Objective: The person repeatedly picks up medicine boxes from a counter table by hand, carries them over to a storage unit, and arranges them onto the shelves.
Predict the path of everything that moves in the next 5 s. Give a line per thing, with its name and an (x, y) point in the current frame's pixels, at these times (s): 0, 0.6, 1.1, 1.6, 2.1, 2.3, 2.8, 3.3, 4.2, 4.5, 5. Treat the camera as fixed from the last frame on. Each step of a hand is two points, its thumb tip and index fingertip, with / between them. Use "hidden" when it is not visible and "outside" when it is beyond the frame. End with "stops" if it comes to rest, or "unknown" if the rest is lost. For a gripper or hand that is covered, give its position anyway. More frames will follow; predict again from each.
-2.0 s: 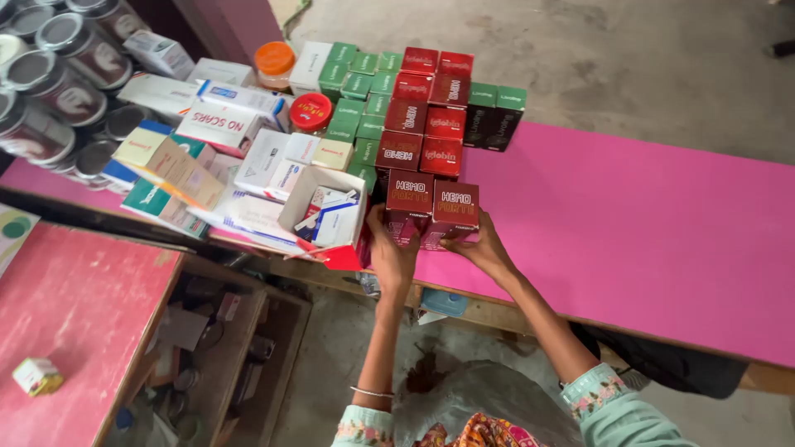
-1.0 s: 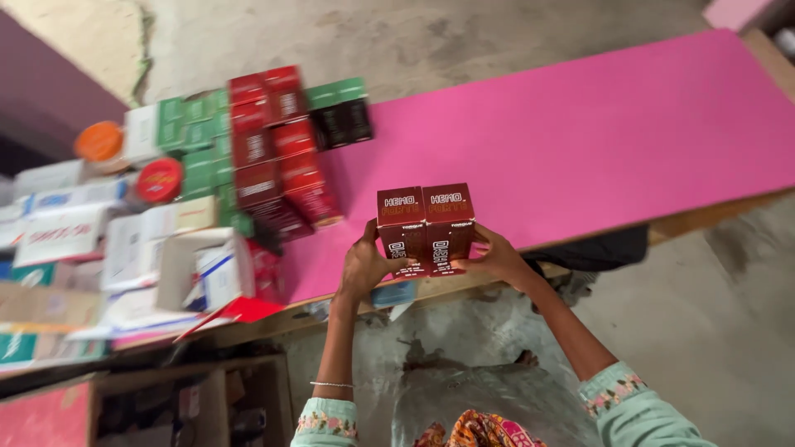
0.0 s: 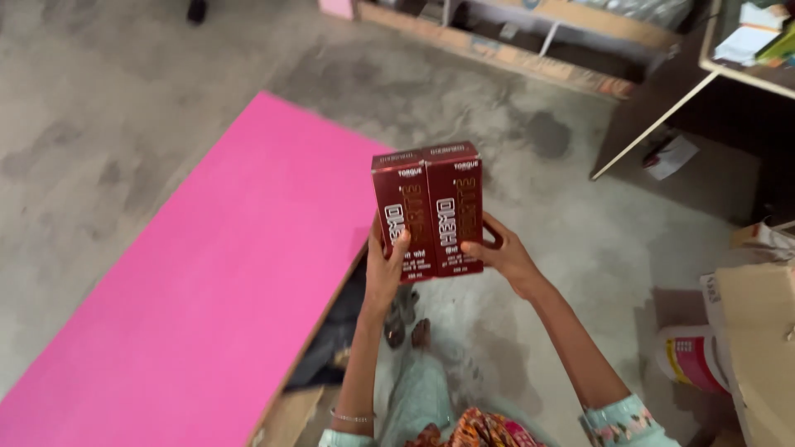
pair of maroon Hemo Forte boxes: (430, 214) (484, 26) outside outside outside outside outside outside outside outside outside
left hand: (405, 229)/(381, 205) (461, 83)/(445, 67) (465, 2)/outside outside outside outside outside outside outside outside outside
right hand: (463, 246)/(474, 211) (504, 104)/(516, 92) (506, 13)/(511, 6) outside outside outside outside outside outside outside outside

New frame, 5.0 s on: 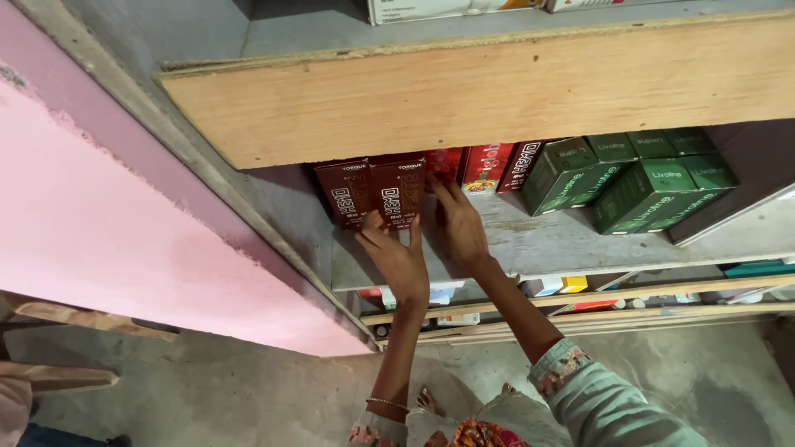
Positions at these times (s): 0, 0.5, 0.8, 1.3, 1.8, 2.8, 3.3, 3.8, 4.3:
pair of maroon Hemo Forte boxes: (371, 192) (374, 193) (376, 189) (375, 183) (379, 181) (490, 251) hidden hidden hidden
left hand: (419, 217)/(378, 210) (403, 216)/(377, 199) (388, 221)/(335, 210) (380, 207)/(330, 192) (390, 209)/(332, 192) outside outside outside unknown
right hand: (429, 217)/(432, 176) (440, 208)/(439, 175) (416, 214)/(432, 181) (406, 201)/(427, 178) (409, 203)/(428, 177) outside outside unknown

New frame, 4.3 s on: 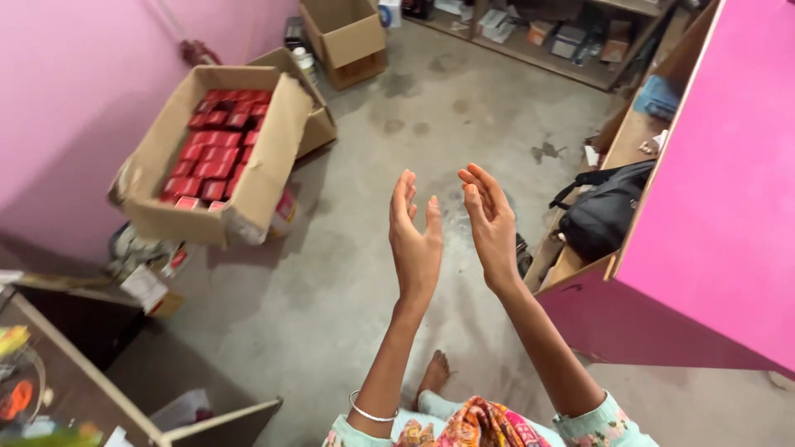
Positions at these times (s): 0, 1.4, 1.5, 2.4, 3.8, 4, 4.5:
Hemo Forte and red Iglobin box pair: hidden outside outside outside outside outside (723, 69)
left hand: (431, 203)/(406, 172) outside outside outside outside (766, 51)/outside (697, 93)/(731, 150)
right hand: (471, 190)/(472, 167) outside outside outside (759, 68)/(769, 120) (719, 82)/(723, 133) (635, 115)/(607, 167)

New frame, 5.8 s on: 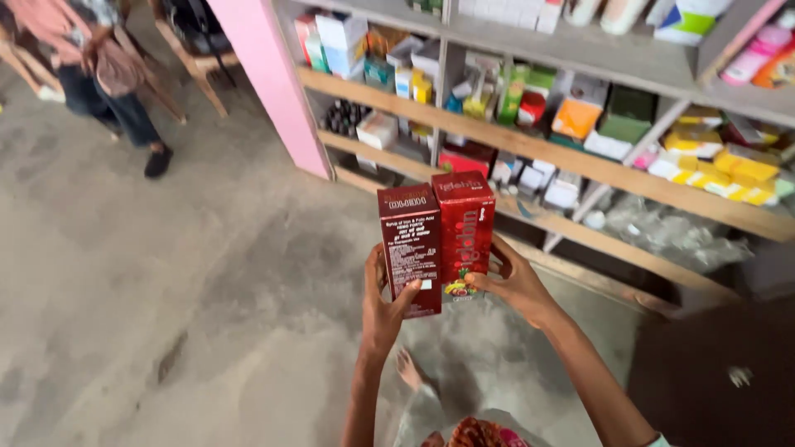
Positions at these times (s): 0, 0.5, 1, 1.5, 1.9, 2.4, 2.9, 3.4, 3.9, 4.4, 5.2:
Hemo Forte and red Iglobin box pair: (439, 245) (372, 66) outside outside outside outside outside outside outside hidden hidden
left hand: (418, 282)/(384, 242) (358, 104)/(332, 72) (341, 1)/outside outside (354, 0)/outside (365, 9)/outside (366, 10)/outside (370, 8)/outside (432, 67)/(445, 35) (515, 203)/(553, 186) outside
right hand: (469, 278)/(478, 228) (397, 112)/(409, 88) (372, 13)/outside outside outside outside outside (385, 2)/outside (442, 71)/(466, 74) (521, 216)/(551, 239) outside

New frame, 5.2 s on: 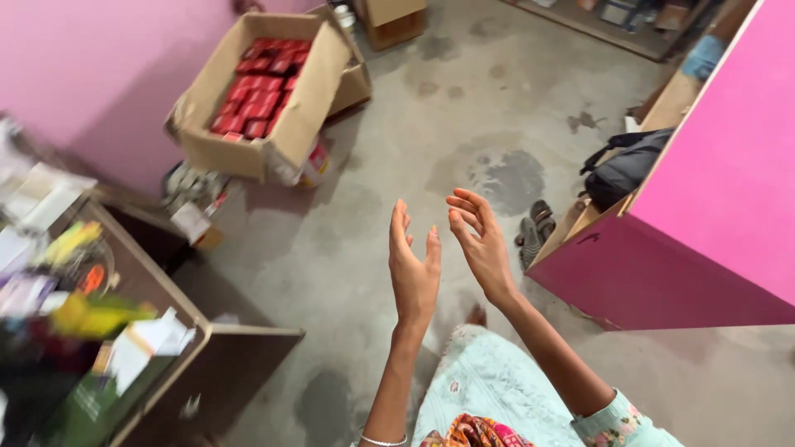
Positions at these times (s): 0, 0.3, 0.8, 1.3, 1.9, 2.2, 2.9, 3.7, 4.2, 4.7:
Hemo Forte and red Iglobin box pair: hidden hidden outside outside outside outside outside outside outside (787, 31)
left hand: (434, 231)/(399, 202) (473, 138)/(450, 108) (573, 56)/(562, 27) outside outside outside outside outside outside (786, 55)/outside
right hand: (452, 215)/(457, 193) (503, 134)/(511, 120) (588, 60)/(601, 54) outside outside outside outside outside outside (736, 38)/(693, 86)

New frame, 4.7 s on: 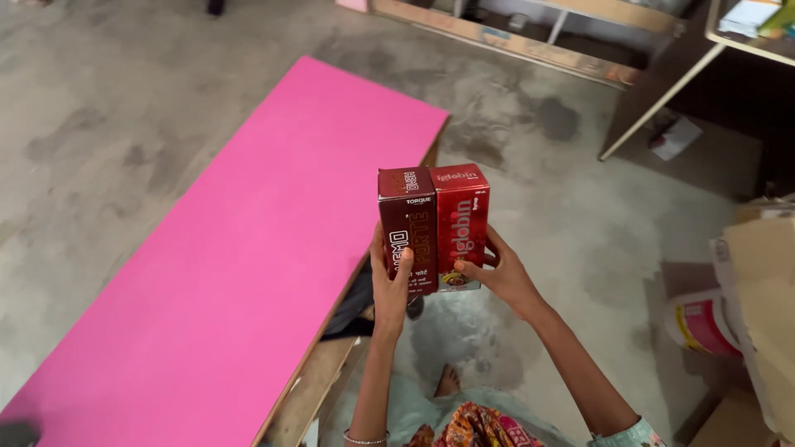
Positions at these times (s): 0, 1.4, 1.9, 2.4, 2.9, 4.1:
Hemo Forte and red Iglobin box pair: (434, 230) outside outside outside outside outside
left hand: (409, 249)/(383, 222) outside outside outside outside outside
right hand: (454, 265)/(471, 219) outside outside outside outside outside

